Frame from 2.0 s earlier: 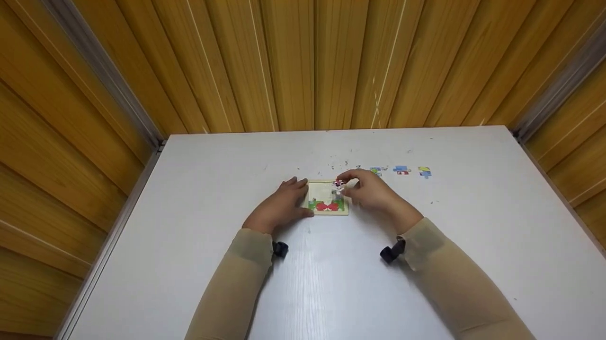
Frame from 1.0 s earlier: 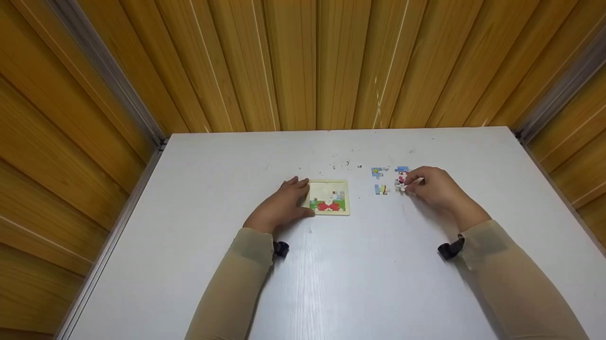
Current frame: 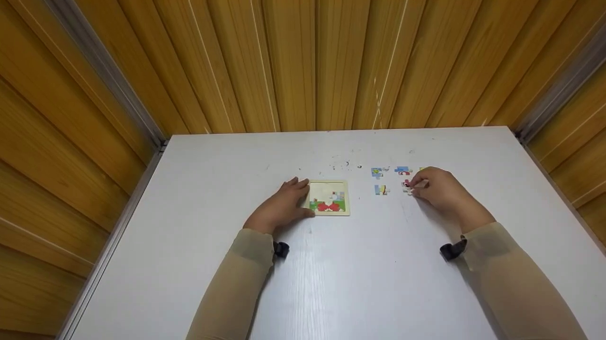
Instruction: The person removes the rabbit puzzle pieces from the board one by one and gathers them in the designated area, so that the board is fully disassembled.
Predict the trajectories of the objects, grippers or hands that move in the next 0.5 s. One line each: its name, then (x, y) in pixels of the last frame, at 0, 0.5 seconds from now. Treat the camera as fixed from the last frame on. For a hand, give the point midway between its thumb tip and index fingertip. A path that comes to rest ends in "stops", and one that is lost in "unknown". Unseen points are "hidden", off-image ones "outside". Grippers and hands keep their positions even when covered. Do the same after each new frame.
right hand: (417, 193) (398, 185)

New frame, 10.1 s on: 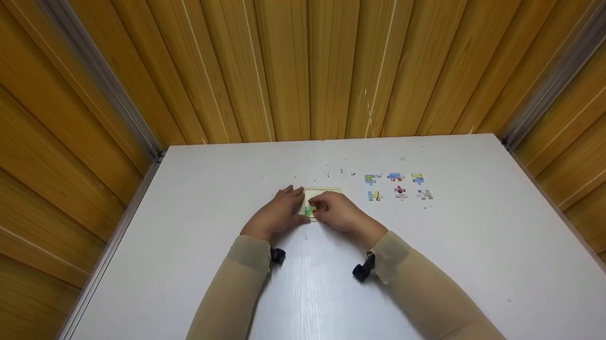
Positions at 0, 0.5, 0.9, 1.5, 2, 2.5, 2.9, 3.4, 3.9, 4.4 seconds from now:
green corner puzzle piece with a red tip: (310, 211) (310, 209) (327, 205) (365, 203) (377, 210) (377, 213) hidden hidden hidden (378, 212)
right hand: (317, 211) (317, 211) (335, 208) (371, 206) (384, 212) (383, 213) (367, 208) (335, 191) (327, 197) (325, 208)

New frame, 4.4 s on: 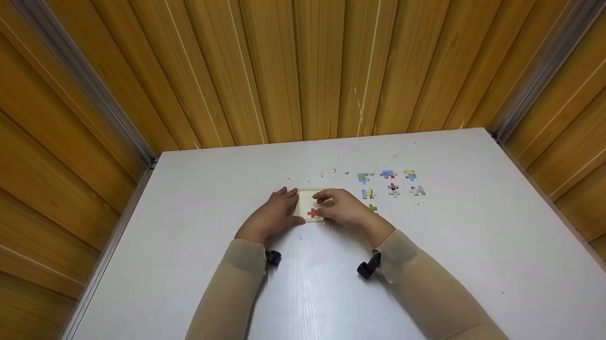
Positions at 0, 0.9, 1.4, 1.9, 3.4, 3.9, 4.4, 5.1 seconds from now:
red puzzle piece: (313, 213) (316, 213) (316, 213) (316, 213) (348, 206) (385, 199) (393, 201) (401, 207)
right hand: (319, 208) (321, 219) (321, 218) (320, 218) (352, 207) (389, 201) (397, 203) (405, 211)

